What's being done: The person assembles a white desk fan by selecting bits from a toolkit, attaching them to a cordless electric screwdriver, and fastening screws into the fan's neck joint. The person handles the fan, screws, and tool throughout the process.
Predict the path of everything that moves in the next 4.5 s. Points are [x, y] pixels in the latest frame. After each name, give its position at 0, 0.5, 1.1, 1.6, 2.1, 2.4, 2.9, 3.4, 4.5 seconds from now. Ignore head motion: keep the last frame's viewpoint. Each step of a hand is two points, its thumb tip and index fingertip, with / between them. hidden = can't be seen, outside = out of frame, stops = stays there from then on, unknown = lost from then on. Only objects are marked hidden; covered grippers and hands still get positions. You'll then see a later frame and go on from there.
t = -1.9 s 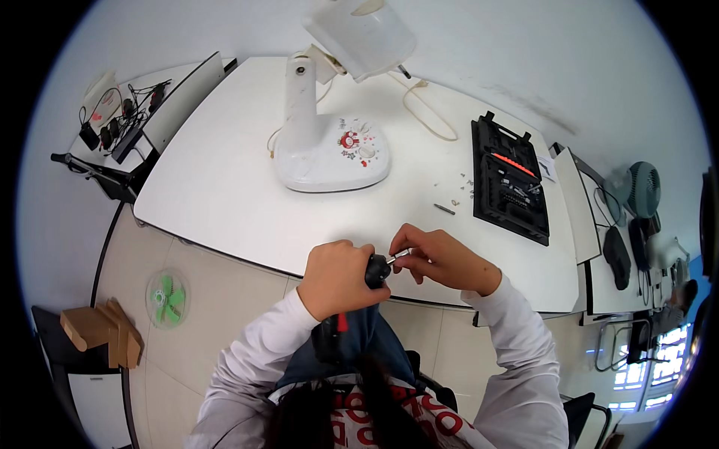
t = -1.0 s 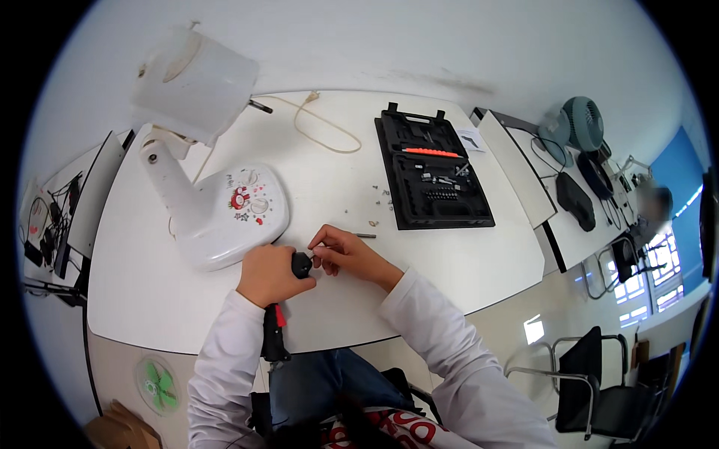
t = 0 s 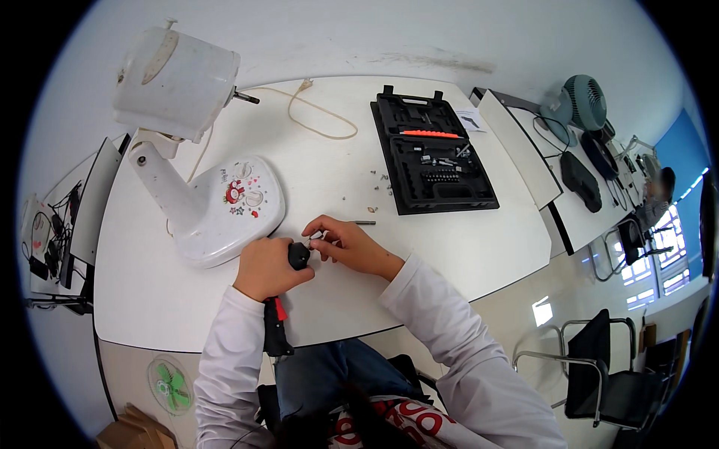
wide silver socket: [317, 236] [316, 235] [318, 237] [318, 236] [368, 239] [378, 233] stops
right hand: [312, 245]/[308, 237] [316, 243]/[310, 236] [314, 246]/[311, 241] [317, 245]/[309, 238] [369, 247]/[370, 236] [444, 169]/[444, 162] [455, 169]/[457, 163] [458, 163]/[456, 157] [450, 160]/[449, 155]

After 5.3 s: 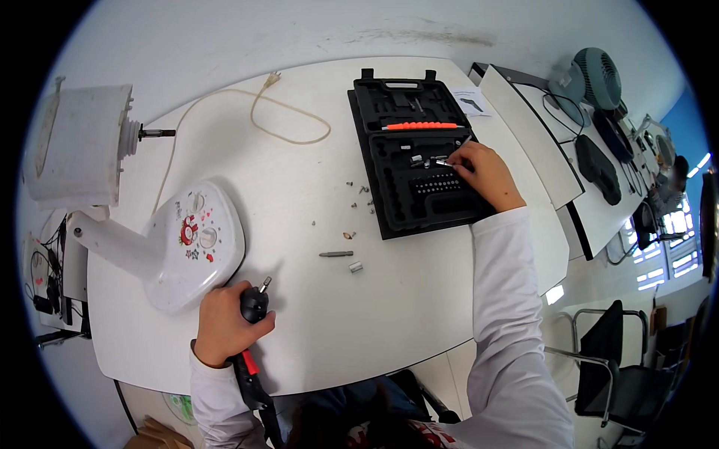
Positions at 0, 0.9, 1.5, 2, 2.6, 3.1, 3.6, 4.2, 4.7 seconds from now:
black and red cordless screwdriver: [242, 343] [243, 345] [243, 347] [250, 349] stops
short dark socket adapter bit: [268, 281] [269, 280] [269, 282] [297, 291] [301, 293] [311, 299] [324, 289] [304, 289] hidden
slim silver socket bit: hidden [466, 122] [456, 131] [318, 289] [318, 279] hidden hidden [329, 292] [310, 296]
left hand: [268, 315]/[247, 309] [270, 316]/[247, 308] [270, 319]/[249, 306] [283, 325]/[262, 311] [286, 329]/[266, 312] stops
right hand: [459, 167]/[458, 162] [469, 130]/[465, 112] [463, 131]/[457, 118] [325, 295]/[319, 281] [325, 285]/[318, 272] [311, 309]/[312, 299] [326, 298]/[324, 287] [331, 302]/[307, 289] [326, 302]/[293, 287]

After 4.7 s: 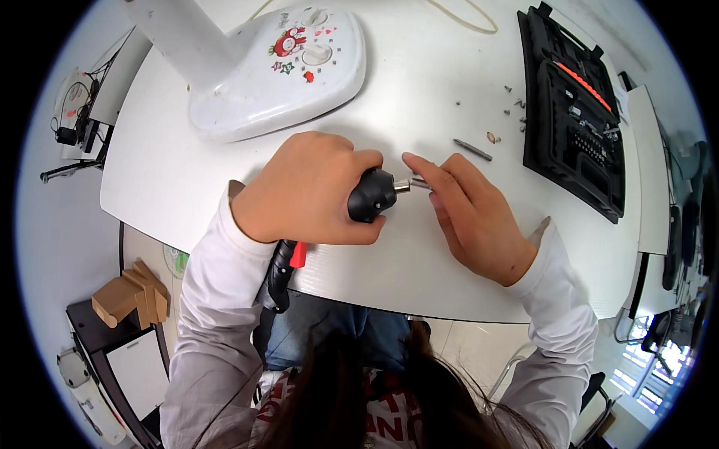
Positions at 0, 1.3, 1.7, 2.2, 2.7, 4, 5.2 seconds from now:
slim silver socket bit: [422, 184] [427, 189] [433, 185] [489, 160] [602, 141] hidden hidden
left hand: [363, 220]/[354, 185] [369, 223]/[359, 191] [371, 224]/[361, 189] [352, 229]/[342, 194] [346, 228]/[336, 197] unknown
right hand: [433, 201]/[410, 162] [425, 201]/[424, 177] [433, 198]/[437, 183] [496, 172]/[505, 163] [608, 148]/[613, 144] [623, 143]/[625, 140] [611, 147]/[609, 138]

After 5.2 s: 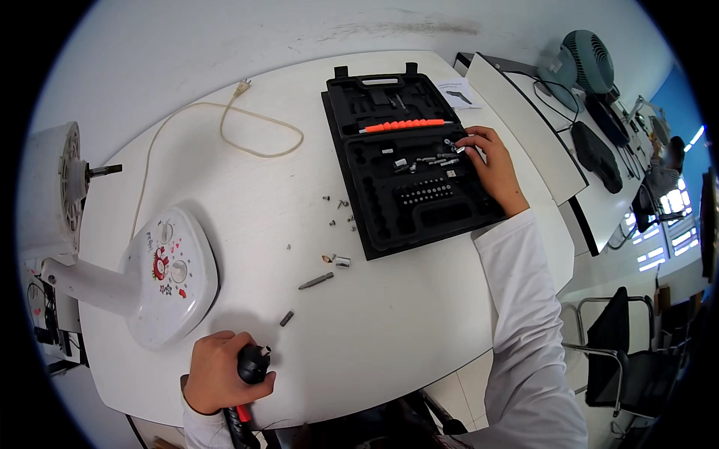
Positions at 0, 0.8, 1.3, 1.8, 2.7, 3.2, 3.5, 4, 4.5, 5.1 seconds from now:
small silver socket: hidden hidden hidden [457, 149] [459, 151] [363, 287] [297, 343] [290, 339] [398, 235] [479, 147]
left hand: [267, 376]/[249, 358] [269, 375]/[250, 357] [269, 375]/[250, 357] [269, 375]/[249, 357] [271, 374]/[251, 357] [281, 372]/[259, 353] [277, 373]/[255, 356] stops
right hand: [468, 150]/[461, 144] [475, 136]/[463, 143] [468, 151]/[461, 140] [463, 157]/[457, 142] [463, 154]/[459, 142] [371, 283]/[356, 275] [301, 351]/[290, 337] [295, 343]/[282, 332] [307, 287]/[311, 276] [479, 152]/[481, 143]

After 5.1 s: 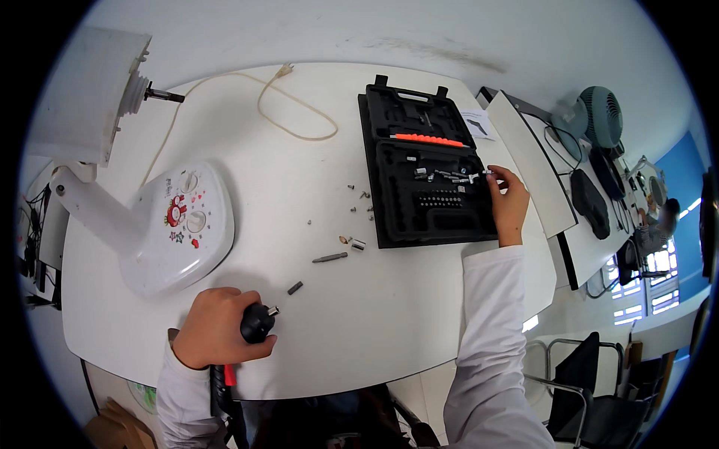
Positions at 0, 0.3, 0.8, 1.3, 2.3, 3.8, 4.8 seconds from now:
black and red cordless screwdriver: [227, 355] [225, 333] [226, 324] [227, 309] stops
small silver socket: [473, 176] [475, 176] [463, 172] [383, 222] [366, 225] [342, 251] hidden
small metal nut: hidden hidden hidden hidden hidden [335, 253] [310, 245]
left hand: [269, 338]/[248, 319] [260, 308]/[238, 288] [270, 297]/[253, 270] [277, 280]/[283, 265] [323, 268]/[325, 248] [326, 264]/[325, 258] [302, 258]/[301, 239]
right hand: [487, 177]/[489, 169] [480, 177]/[481, 169] [457, 173]/[465, 170] [377, 234]/[367, 216] [356, 238]/[359, 225] [345, 260]/[344, 251] [472, 170]/[473, 166]

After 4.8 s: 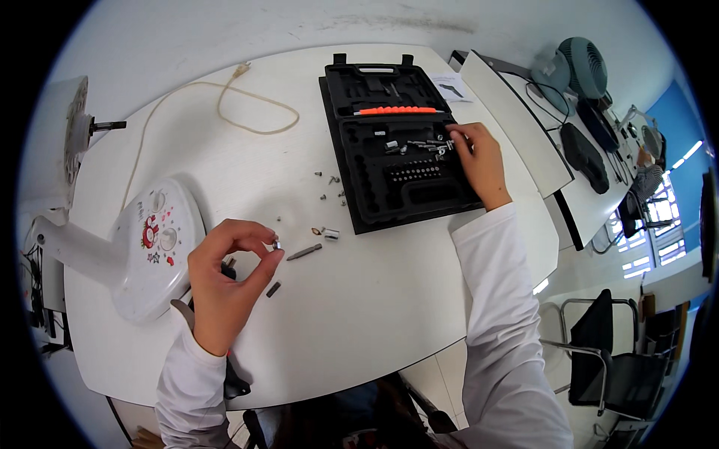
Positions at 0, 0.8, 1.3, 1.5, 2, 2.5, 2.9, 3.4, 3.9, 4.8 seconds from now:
small silver socket: [451, 144] [363, 179] [315, 252] [314, 255] [377, 161] [453, 130] hidden hidden hidden hidden
small silver socket: hidden hidden hidden hidden hidden hidden hidden [441, 133] [445, 132] [337, 212]
small metal nut: [276, 245] [281, 236] [299, 255] [301, 259] [289, 261] [292, 259] [292, 260] [291, 260] [292, 259] [279, 244]
left hand: [271, 258]/[265, 240] [279, 251]/[272, 225] [292, 272]/[286, 250] [293, 273]/[288, 257] [290, 269]/[283, 260] [288, 268]/[283, 261] [289, 269]/[286, 260] [290, 269]/[285, 259] [290, 270]/[286, 258] [280, 256]/[266, 232]
right hand: [450, 136]/[450, 132] [367, 186]/[346, 168] [316, 267]/[310, 245] [314, 270]/[310, 249] [386, 173]/[389, 158] [460, 140]/[454, 126] [458, 147]/[455, 126] [448, 139]/[451, 134] [449, 131]/[449, 124] [346, 220]/[330, 192]

